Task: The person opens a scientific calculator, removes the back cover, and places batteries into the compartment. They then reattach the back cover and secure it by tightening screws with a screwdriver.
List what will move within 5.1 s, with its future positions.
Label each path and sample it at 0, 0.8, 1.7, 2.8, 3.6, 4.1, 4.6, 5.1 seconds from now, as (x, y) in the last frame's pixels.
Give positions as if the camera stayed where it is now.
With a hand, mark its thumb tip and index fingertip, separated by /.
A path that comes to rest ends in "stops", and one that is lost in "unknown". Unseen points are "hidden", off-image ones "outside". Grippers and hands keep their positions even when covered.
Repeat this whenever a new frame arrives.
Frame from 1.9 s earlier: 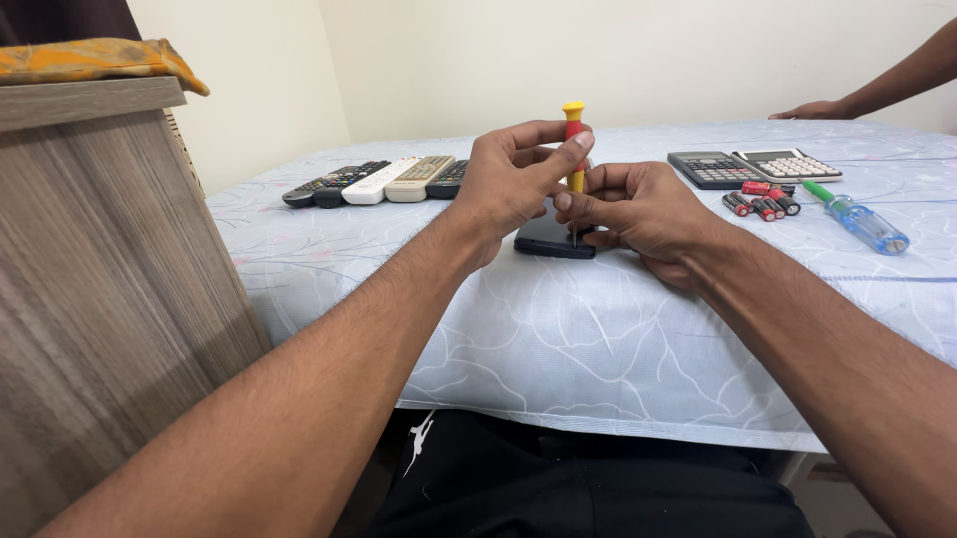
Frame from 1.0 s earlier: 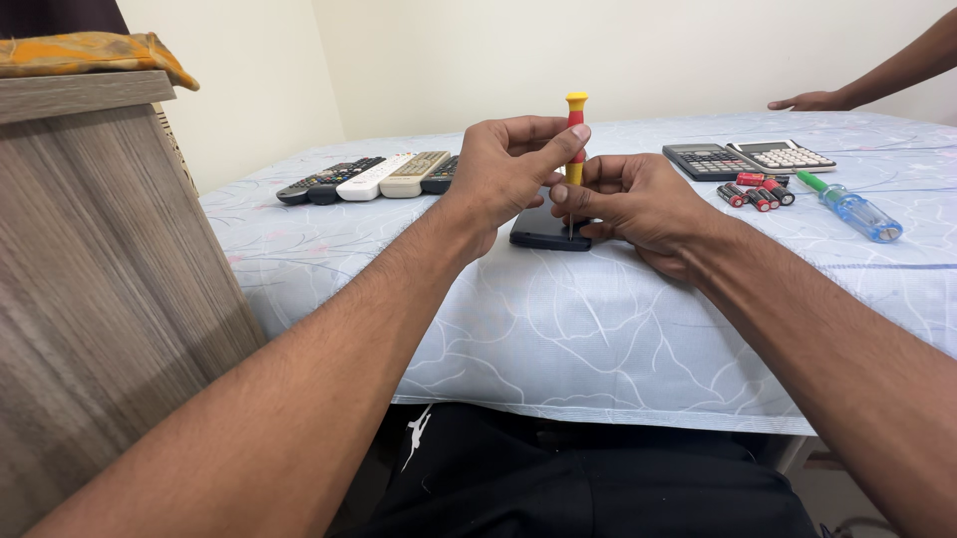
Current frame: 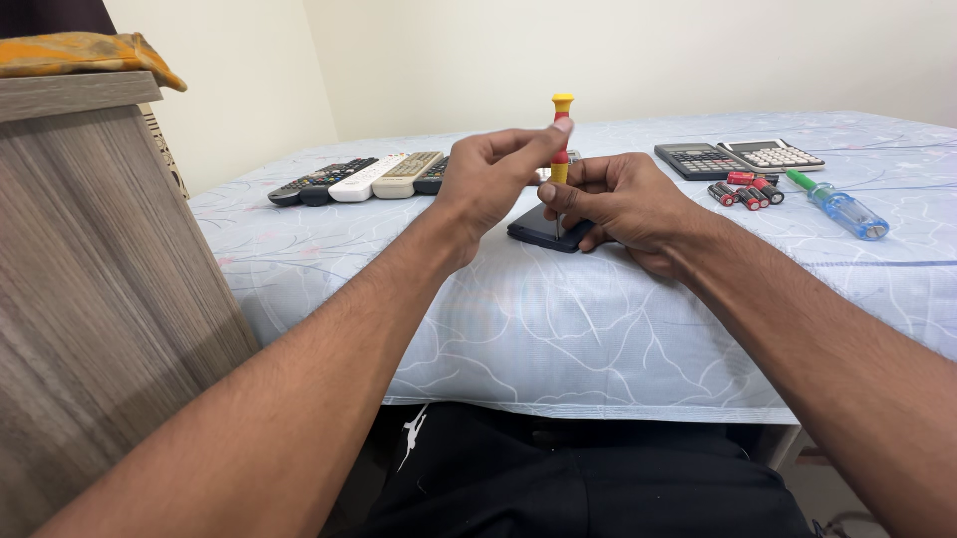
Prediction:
left hand: (565, 130)/(566, 161) (550, 147)/(558, 190) (565, 162)/(557, 200) (560, 141)/(561, 159) (561, 156)/(569, 180) (551, 151)/(569, 177) (554, 163)/(565, 180) (555, 165)/(566, 182)

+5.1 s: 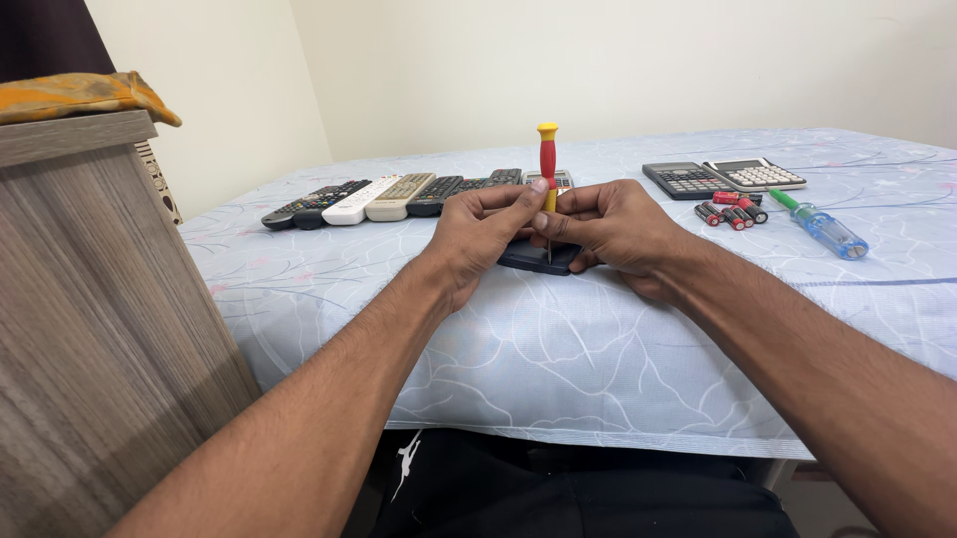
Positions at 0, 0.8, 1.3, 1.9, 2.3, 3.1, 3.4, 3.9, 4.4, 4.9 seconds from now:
red and yellow screwdriver: (549, 187) (545, 179) (560, 160) (670, 181) (669, 204) (661, 206) (663, 211) (666, 219) (669, 227) (669, 227)
dark blue scientific calculator: (538, 254) (536, 251) (574, 243) (574, 243) (574, 243) (574, 243) (574, 243) (565, 236) (515, 244) (516, 248)
left hand: (543, 189)/(555, 204) (541, 185)/(550, 189) (556, 159)/(557, 167) (664, 220)/(658, 211) (663, 255)/(661, 238) (644, 238)/(657, 230) (550, 206)/(550, 189) (522, 241)/(510, 191) (497, 248)/(478, 218) (494, 250)/(483, 234)
right hand: (537, 221)/(537, 230) (540, 224)/(530, 219) (566, 217)/(562, 219) (680, 227)/(683, 228) (672, 239)/(688, 239) (672, 237)/(691, 239) (658, 224)/(653, 217) (597, 256)/(593, 223) (558, 255)/(545, 237) (563, 257)/(552, 240)

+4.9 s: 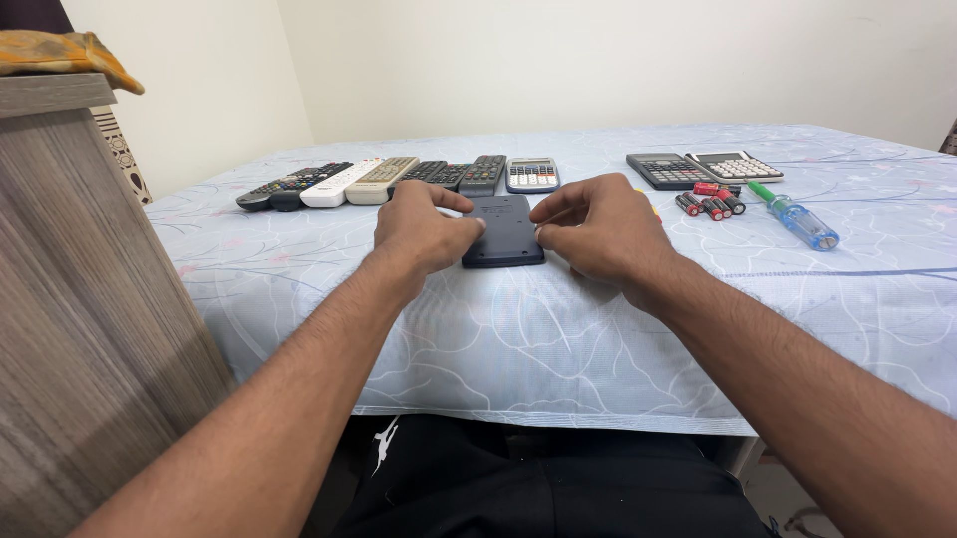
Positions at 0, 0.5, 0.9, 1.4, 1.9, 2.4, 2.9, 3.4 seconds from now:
dark blue scientific calculator: (502, 232) (524, 248) (524, 248) (524, 248) (524, 248) (524, 248) (524, 248) (496, 230)
tiny screw: hidden (578, 210) (579, 204) (580, 197) (580, 191) (563, 182) (539, 183) (526, 192)
left hand: (480, 234)/(469, 218) (562, 197)/(551, 198) (569, 206)/(556, 192) (571, 211)/(553, 192) (582, 202)/(558, 201) (560, 168)/(534, 172) (481, 187)/(495, 182) (467, 274)/(478, 225)
right hand: (549, 242)/(539, 225) (612, 204)/(611, 194) (601, 206)/(595, 193) (599, 215)/(582, 211) (589, 201)/(587, 199) (573, 176)/(576, 172) (544, 187)/(549, 184) (531, 200)/(533, 196)

